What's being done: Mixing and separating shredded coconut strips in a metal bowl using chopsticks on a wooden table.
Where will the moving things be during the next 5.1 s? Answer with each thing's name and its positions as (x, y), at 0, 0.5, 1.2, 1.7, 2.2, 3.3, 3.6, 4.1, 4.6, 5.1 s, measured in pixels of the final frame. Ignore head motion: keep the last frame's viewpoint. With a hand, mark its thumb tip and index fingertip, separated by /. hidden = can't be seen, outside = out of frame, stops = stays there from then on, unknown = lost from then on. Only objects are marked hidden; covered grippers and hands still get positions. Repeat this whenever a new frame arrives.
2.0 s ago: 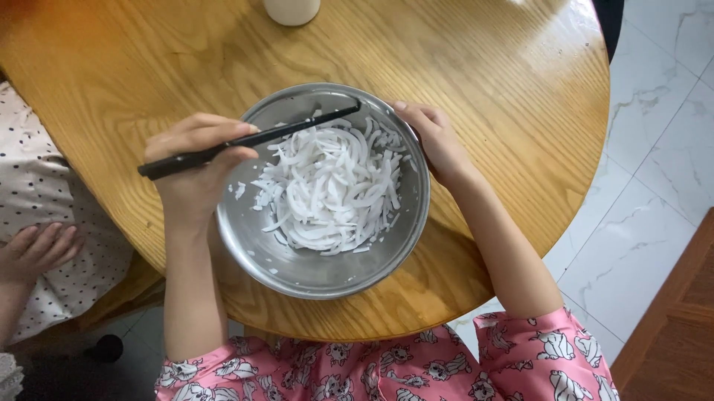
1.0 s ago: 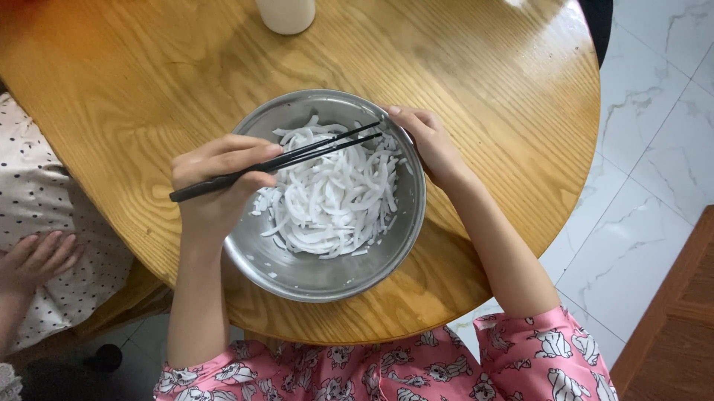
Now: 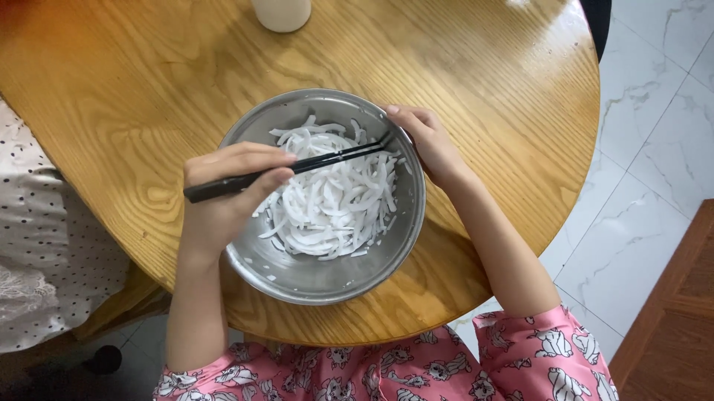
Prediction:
pair of black chopsticks: (284, 169) (290, 171) (291, 176) (291, 185) (302, 203) (298, 189) (299, 191) (292, 194) (172, 146) (218, 175)
left hand: (293, 165)/(296, 162) (296, 167)/(296, 161) (297, 172)/(300, 164) (293, 182)/(297, 176) (311, 203)/(315, 202) (305, 184)/(310, 178) (306, 187)/(312, 178) (302, 188)/(309, 185) (108, 119)/(165, 122) (214, 166)/(215, 168)

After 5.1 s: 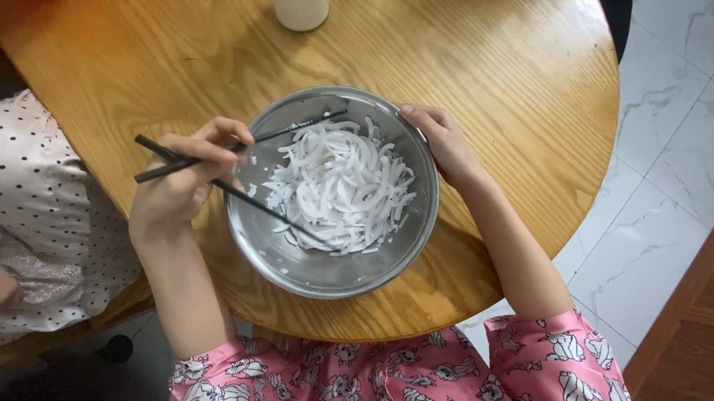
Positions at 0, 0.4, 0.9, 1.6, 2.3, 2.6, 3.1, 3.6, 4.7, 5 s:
pair of black chopsticks: (234, 169) (243, 177) (238, 184) (237, 178) (188, 164) (171, 184) (275, 199) (259, 174) (370, 206) (423, 142)
white shredded coconut strips: (340, 187) (340, 187) (340, 187) (338, 186) (338, 187) (335, 187) (339, 189) (339, 189) (320, 197) (326, 203)
left hand: (231, 160)/(233, 162) (250, 164)/(262, 158) (242, 161)/(258, 166) (261, 161)/(265, 157) (165, 124)/(178, 120) (167, 139)/(184, 159) (298, 191)/(307, 188) (273, 152)/(288, 153) (258, 196)/(260, 186) (123, 316)/(134, 293)
right hand: (400, 107)/(380, 114) (396, 102)/(383, 121) (393, 105)/(382, 126) (391, 103)/(385, 131) (397, 106)/(373, 120) (398, 106)/(374, 116) (390, 105)/(386, 132) (393, 106)/(385, 134) (378, 193)/(364, 190) (520, 90)/(476, 142)

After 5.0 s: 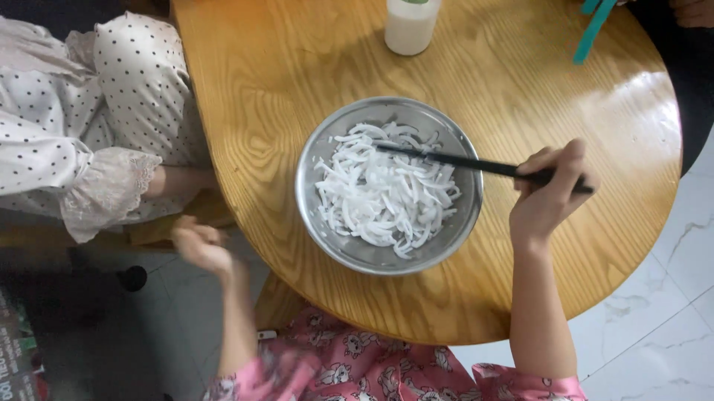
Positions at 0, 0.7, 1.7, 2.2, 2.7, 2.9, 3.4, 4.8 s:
pair of black chopsticks: (483, 166) (463, 156) (469, 169) (456, 168) (492, 149) (490, 148) (534, 182) (512, 162)
left hand: (181, 233)/(194, 219) (303, 269)/(309, 263) (260, 210)/(260, 194) (260, 210)/(262, 193) (258, 209)/(259, 193) (258, 208)/(258, 191) (258, 205)/(258, 192) (323, 79)/(333, 74)
right hand: (581, 145)/(529, 180) (515, 126)/(483, 147) (486, 154)/(468, 173) (465, 153)/(455, 174) (558, 131)/(508, 153) (566, 126)/(521, 149) (588, 165)/(526, 185) (577, 141)/(521, 157)

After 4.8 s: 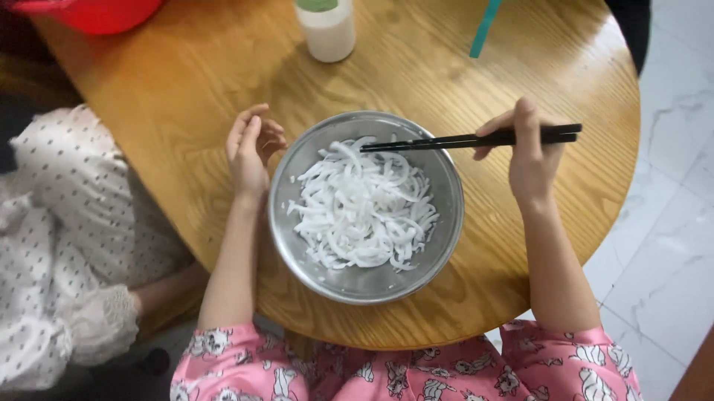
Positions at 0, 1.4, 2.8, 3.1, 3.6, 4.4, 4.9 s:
pair of black chopsticks: (472, 140) (440, 160) (464, 165) (457, 164) (471, 154) (463, 142) (477, 151)
left hand: (256, 118)/(265, 108) (269, 123)/(280, 114) (279, 124)/(290, 119) (277, 123)/(288, 117) (279, 125)/(290, 120) (294, 134)/(300, 157) (293, 134)/(302, 156)
right hand: (526, 102)/(479, 132) (460, 115)/(444, 149) (475, 119)/(457, 165) (476, 118)/(450, 163) (498, 111)/(474, 146) (500, 102)/(472, 135) (507, 100)/(484, 149)

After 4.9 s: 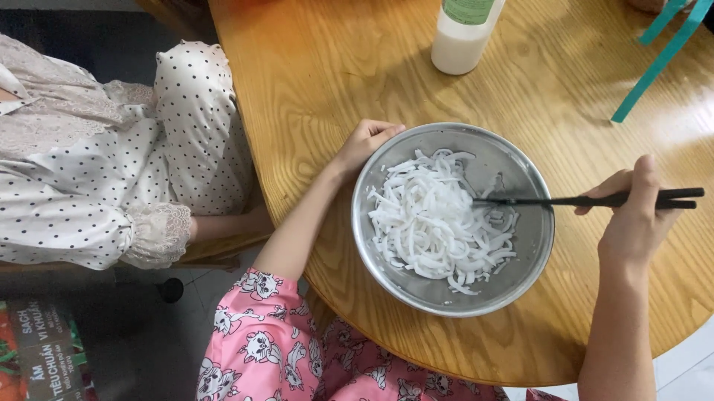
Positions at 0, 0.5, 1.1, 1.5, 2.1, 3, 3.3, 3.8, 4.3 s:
pair of black chopsticks: (588, 200) (556, 219) (549, 214) (565, 188) (553, 237) (598, 203) (585, 195) (609, 221) (578, 226)
right hand: (645, 161)/(597, 201) (617, 160)/(585, 211) (571, 190)/(555, 209) (605, 170)/(577, 190) (607, 185)/(560, 235) (690, 189)/(609, 206) (652, 188)/(590, 205) (703, 201)/(622, 235) (650, 189)/(594, 231)

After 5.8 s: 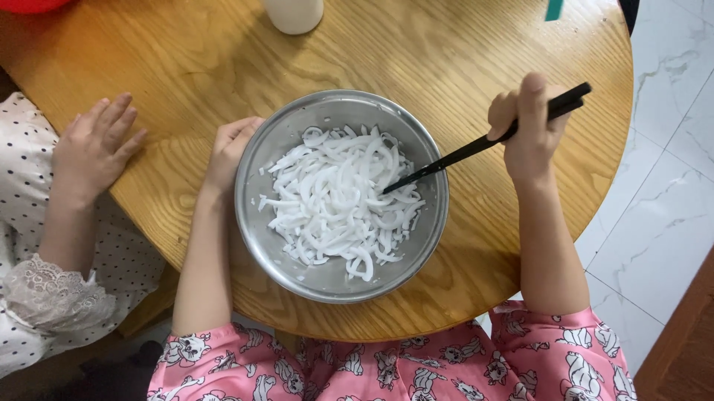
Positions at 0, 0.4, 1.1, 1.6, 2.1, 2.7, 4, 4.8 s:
pair of black chopsticks: (486, 141) (493, 136) (442, 134) (399, 195) (398, 174) (418, 137) (402, 174) (439, 144)
left hand: (261, 118)/(257, 148) (260, 118)/(261, 149) (257, 121)/(254, 148) (258, 121)/(280, 134) (258, 121)/(282, 131) (264, 121)/(279, 143) (262, 117)/(261, 147) (262, 120)/(261, 147)
right hand: (539, 82)/(513, 133) (571, 75)/(526, 135) (491, 88)/(469, 130) (413, 162)/(417, 188) (410, 152)/(410, 166) (442, 113)/(432, 137) (426, 136)/(413, 166) (495, 88)/(456, 142)

